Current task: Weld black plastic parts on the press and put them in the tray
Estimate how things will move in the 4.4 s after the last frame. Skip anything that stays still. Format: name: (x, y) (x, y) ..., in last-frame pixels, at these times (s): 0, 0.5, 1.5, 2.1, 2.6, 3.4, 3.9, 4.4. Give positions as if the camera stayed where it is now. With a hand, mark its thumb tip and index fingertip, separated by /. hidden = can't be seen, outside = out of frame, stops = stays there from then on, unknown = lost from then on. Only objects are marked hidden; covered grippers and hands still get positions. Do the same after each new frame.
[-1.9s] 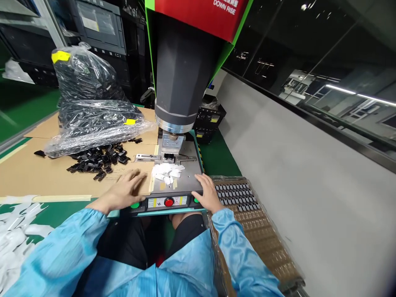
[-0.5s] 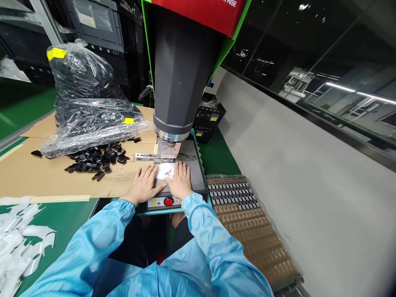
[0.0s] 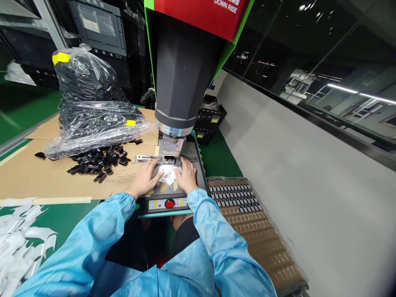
black and white plastic part: (168, 159) (165, 156) (165, 199) (162, 204) (161, 205) (164, 208) (165, 210) (168, 206)
black and white plastic part: (173, 159) (173, 157) (171, 199) (176, 202) (176, 204) (180, 213) (177, 211) (182, 207)
left hand: (162, 173)/(158, 161) (172, 158)/(170, 155) (167, 206)/(164, 197) (161, 203)/(164, 198) (160, 203)/(167, 200) (162, 208)/(167, 203) (168, 218)/(168, 205) (169, 213)/(169, 203)
right hand: (176, 169)/(181, 158) (171, 158)/(174, 155) (169, 204)/(171, 193) (176, 203)/(176, 193) (174, 208)/(175, 196) (172, 209)/(171, 208) (174, 208)/(174, 210) (178, 208)/(179, 201)

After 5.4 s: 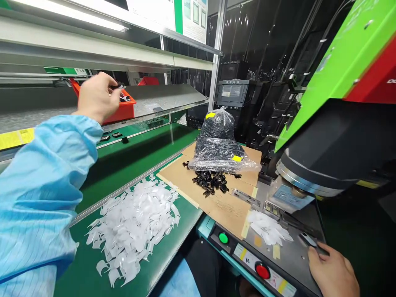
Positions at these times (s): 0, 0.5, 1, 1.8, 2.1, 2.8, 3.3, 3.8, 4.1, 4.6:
black plastic part: hidden hidden hidden hidden hidden hidden hidden (222, 194) (225, 203) (228, 213)
small white plastic piece: hidden hidden hidden (253, 234) (259, 219) hidden hidden (269, 213) stops
small white plastic piece: hidden hidden hidden (285, 252) (292, 240) hidden hidden (276, 217) stops
left hand: (127, 89)/(114, 85) (119, 83)/(105, 89) unknown
right hand: (311, 247)/(317, 236) (312, 248)/(314, 241) (312, 260)/(308, 250) (289, 256)/(284, 253) (298, 247)/(293, 243) (274, 229)/(272, 213) (261, 220)/(259, 212) (222, 198)/(221, 191) (227, 207)/(223, 200) (231, 215)/(227, 212)

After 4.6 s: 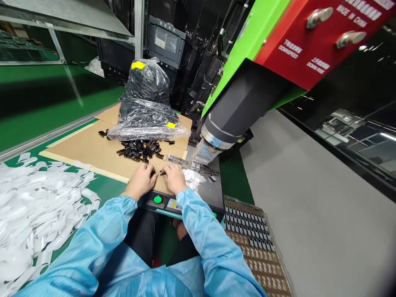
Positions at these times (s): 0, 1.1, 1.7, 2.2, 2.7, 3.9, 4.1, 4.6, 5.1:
black plastic part: (152, 172) (192, 166) (194, 165) hidden hidden (192, 165) (191, 176) (194, 195) (192, 197)
black plastic part: (163, 172) (197, 167) (198, 166) hidden hidden (200, 167) (202, 177) (200, 197) (202, 201)
left hand: (157, 173)/(155, 172) (193, 170)/(196, 166) (157, 198)/(167, 181) (177, 195)/(176, 175) (192, 190)/(189, 173) (197, 169)/(193, 165) (195, 182)/(190, 175) (196, 202)/(194, 192) (195, 201)/(192, 195)
right hand: (165, 174)/(161, 172) (197, 172)/(197, 165) (213, 215)/(218, 196) (204, 198)/(210, 184) (195, 190)/(198, 177) (198, 168)/(199, 166) (201, 179)/(202, 173) (198, 202)/(201, 194) (202, 203)/(205, 196)

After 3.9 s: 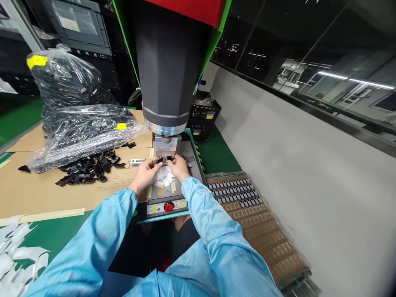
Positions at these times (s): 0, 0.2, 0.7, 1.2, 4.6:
black plastic part: (159, 160) (159, 173) (165, 191) (164, 195) hidden
black plastic part: (170, 158) (173, 168) (172, 191) (175, 194) (228, 190)
left hand: (164, 163)/(161, 159) (162, 178)/(159, 172) (167, 198)/(165, 189) (165, 198)/(163, 192) (123, 198)/(119, 197)
right hand: (168, 161)/(169, 158) (172, 171)/(171, 164) (171, 197)/(172, 187) (174, 196)/(177, 188) (229, 191)/(227, 184)

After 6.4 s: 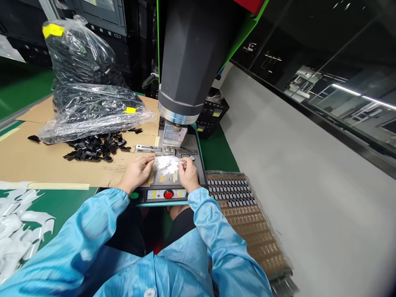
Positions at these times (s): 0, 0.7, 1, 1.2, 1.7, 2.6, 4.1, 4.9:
black plastic part: hidden hidden hidden hidden hidden (125, 161) (162, 150) (169, 149)
black plastic part: hidden hidden hidden hidden hidden (136, 158) (175, 149) (174, 149)
small white plastic piece: (154, 160) (169, 149) hidden hidden hidden (168, 148) (168, 148) hidden
small white plastic piece: (181, 162) (180, 149) hidden hidden hidden (172, 148) (172, 148) hidden
left hand: (154, 162)/(156, 160) (170, 157)/(172, 149) (171, 157)/(173, 148) (170, 157)/(173, 148) (157, 157)/(158, 150) (127, 162)/(127, 162) (161, 154)/(161, 151) (142, 185)/(143, 164)
right hand: (181, 164)/(179, 159) (183, 152)/(179, 148) (175, 152)/(172, 149) (172, 155)/(169, 148) (172, 157)/(170, 150) (138, 159)/(135, 163) (179, 152)/(175, 147) (196, 181)/(196, 166)

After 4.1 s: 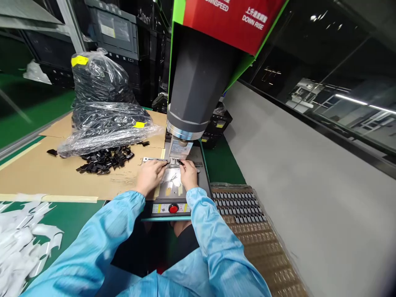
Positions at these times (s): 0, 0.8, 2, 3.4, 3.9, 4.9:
black plastic part: (167, 163) (174, 162) hidden (170, 161) (173, 196) (168, 205)
black plastic part: (180, 163) (179, 162) hidden (181, 162) (180, 194) (182, 205)
left hand: (166, 167)/(166, 164) (146, 199)/(149, 178) (174, 193)/(169, 172) (177, 163)/(176, 159) (174, 202)/(171, 193) (168, 205)/(171, 200)
right hand: (183, 166)/(180, 160) (201, 195)/(201, 180) (179, 182)/(179, 173) (177, 162)/(178, 160) (179, 199)/(182, 190) (182, 204)/(181, 196)

